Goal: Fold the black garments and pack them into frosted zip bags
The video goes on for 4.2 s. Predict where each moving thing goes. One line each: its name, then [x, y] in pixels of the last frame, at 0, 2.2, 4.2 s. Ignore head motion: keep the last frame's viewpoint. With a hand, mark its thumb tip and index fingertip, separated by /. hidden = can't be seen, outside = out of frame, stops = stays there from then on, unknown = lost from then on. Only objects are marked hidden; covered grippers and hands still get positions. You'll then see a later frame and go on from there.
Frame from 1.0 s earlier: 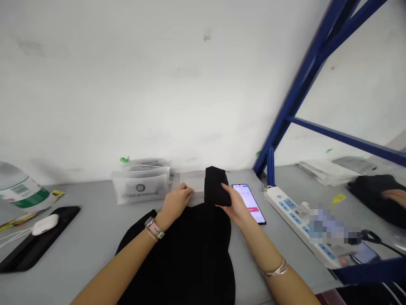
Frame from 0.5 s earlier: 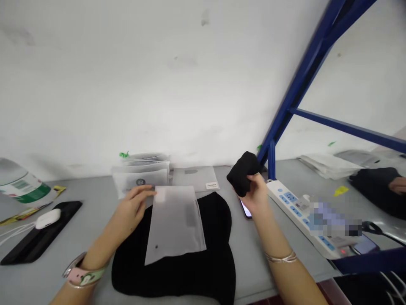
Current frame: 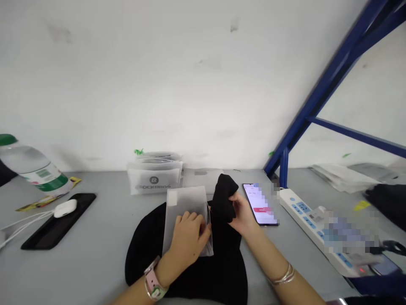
black garment: [224, 198] [205, 231] [151, 194]
frosted zip bag: [187, 216] [205, 224] [146, 192]
black garment: [190, 267] [190, 267] [199, 254]
left hand: [209, 224]/[203, 234] [198, 210]/[201, 207] unknown
right hand: [228, 199]/[225, 195] [213, 205]/[210, 207] [250, 264]/[244, 263]

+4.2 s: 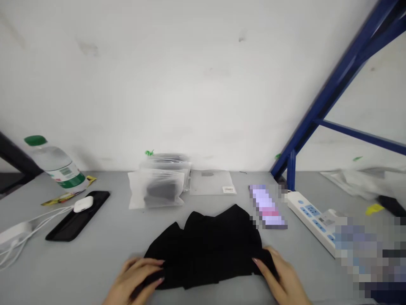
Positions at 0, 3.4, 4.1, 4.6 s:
black garment: [208, 248] [216, 252] [213, 246] [202, 255]
right hand: [257, 261]/[252, 260] [249, 251]/[249, 243] [257, 239]/[262, 229] [236, 261]/[226, 247]

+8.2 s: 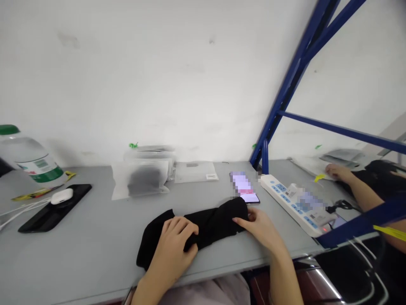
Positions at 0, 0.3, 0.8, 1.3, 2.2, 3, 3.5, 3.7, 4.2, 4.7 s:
black garment: [198, 228] [195, 229] [183, 235] [184, 229] [193, 226] [195, 191] [199, 191] [201, 190] [209, 184] [239, 167]
frosted zip bag: [196, 171] [196, 171] [196, 171] [196, 171] [196, 171] [196, 171] [196, 171] [196, 171] [195, 171] [207, 187]
left hand: [187, 242]/[197, 237] [198, 238]/[201, 240] [154, 230]/[143, 232] [155, 223]/[161, 220] [174, 218]/[179, 216] [188, 176]/[192, 177] [198, 186]/[202, 193] [202, 193]/[204, 191] [195, 181]/[195, 173] [190, 186]/[194, 188]
right hand: [235, 216]/[239, 216] [228, 211]/[230, 207] [218, 217]/[209, 219] [211, 216]/[215, 214] [202, 222]/[210, 204] [195, 183]/[193, 185] [197, 188]/[202, 185] [201, 181]/[200, 184] [214, 174]/[210, 177] [244, 161]/[240, 159]

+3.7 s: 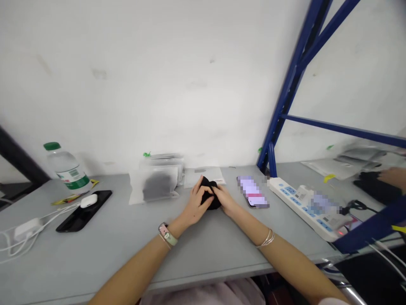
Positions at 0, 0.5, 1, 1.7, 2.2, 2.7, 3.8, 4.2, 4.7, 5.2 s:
black garment: [210, 194] [217, 188] [246, 171] [224, 184] [212, 193] [217, 198] [205, 194] [202, 198] [187, 185] [155, 191]
frosted zip bag: [204, 174] [203, 176] [216, 190] [196, 201] [187, 195] [194, 191] [201, 199] [203, 202] [184, 184] [151, 189]
left hand: [210, 196]/[212, 194] [203, 185]/[203, 177] [199, 189]/[203, 192] [213, 209]/[210, 217] [194, 188]/[199, 191] [204, 195]/[204, 202] unknown
right hand: [209, 184]/[208, 187] [221, 178]/[217, 180] [249, 164]/[246, 163] [225, 178]/[220, 177] [213, 185]/[209, 186] [214, 187]/[213, 192] [210, 197]/[208, 190] [205, 200]/[203, 194] [201, 189]/[203, 187] [168, 178]/[173, 181]

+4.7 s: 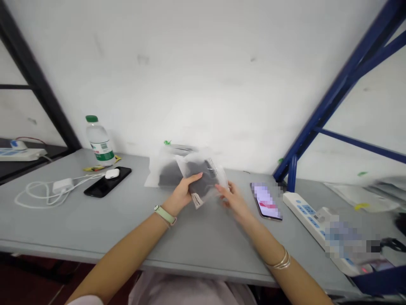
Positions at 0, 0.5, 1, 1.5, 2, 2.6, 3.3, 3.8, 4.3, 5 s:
black garment: [203, 178] [171, 176] [163, 186] stops
frosted zip bag: [202, 176] [171, 174] [162, 185] stops
frosted ROCKBROS zip bag: [180, 148] [180, 148] [185, 151] [180, 150] [193, 134] [214, 189] [223, 205] [230, 189] [236, 201] [229, 183]
black garment: hidden hidden hidden [180, 150] [194, 132] [215, 187] [224, 205] [238, 186] [238, 198] [267, 171]
left hand: [204, 174]/[206, 175] [152, 165]/[149, 160] [149, 166]/[144, 168] [140, 155]/[137, 157] [198, 179]/[197, 175] [205, 177]/[205, 180] [207, 182]/[208, 193] [210, 188]/[206, 180] [203, 198]/[220, 189] [224, 199]/[222, 188]
right hand: [218, 184]/[218, 184] [189, 167]/[191, 171] [201, 153]/[201, 153] [193, 145]/[194, 146] [213, 126]/[213, 129] [237, 174]/[234, 177] [219, 199]/[214, 192] [239, 182]/[236, 181] [238, 192]/[236, 190] [267, 168]/[270, 167]

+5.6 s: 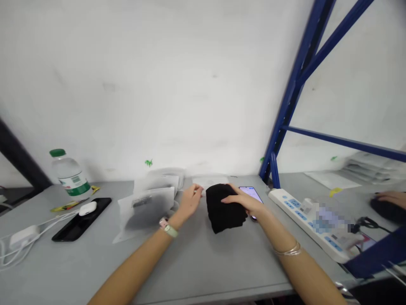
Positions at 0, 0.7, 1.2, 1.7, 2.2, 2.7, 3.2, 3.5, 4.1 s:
black garment: [225, 208] [191, 239] [198, 245] [200, 241] [204, 234] [200, 254] stops
frosted ROCKBROS bag with garment: [160, 178] [160, 178] [160, 178] [160, 178] [160, 178] [160, 178] [160, 178] [160, 180] [189, 172]
left hand: [204, 188]/[205, 191] [183, 230]/[196, 217] [166, 230]/[183, 224] [186, 215]/[182, 218] [181, 249]/[180, 234] outside/[168, 290] [199, 254]/[201, 235] [182, 257]/[190, 232] [194, 201]/[195, 192]
right hand: [221, 199]/[220, 188] [218, 221]/[203, 207] [235, 224]/[239, 225] [233, 208]/[239, 208] [244, 247]/[234, 226] [259, 268]/[254, 258] [182, 173]/[184, 175] [175, 169]/[177, 168] [210, 164]/[217, 169]

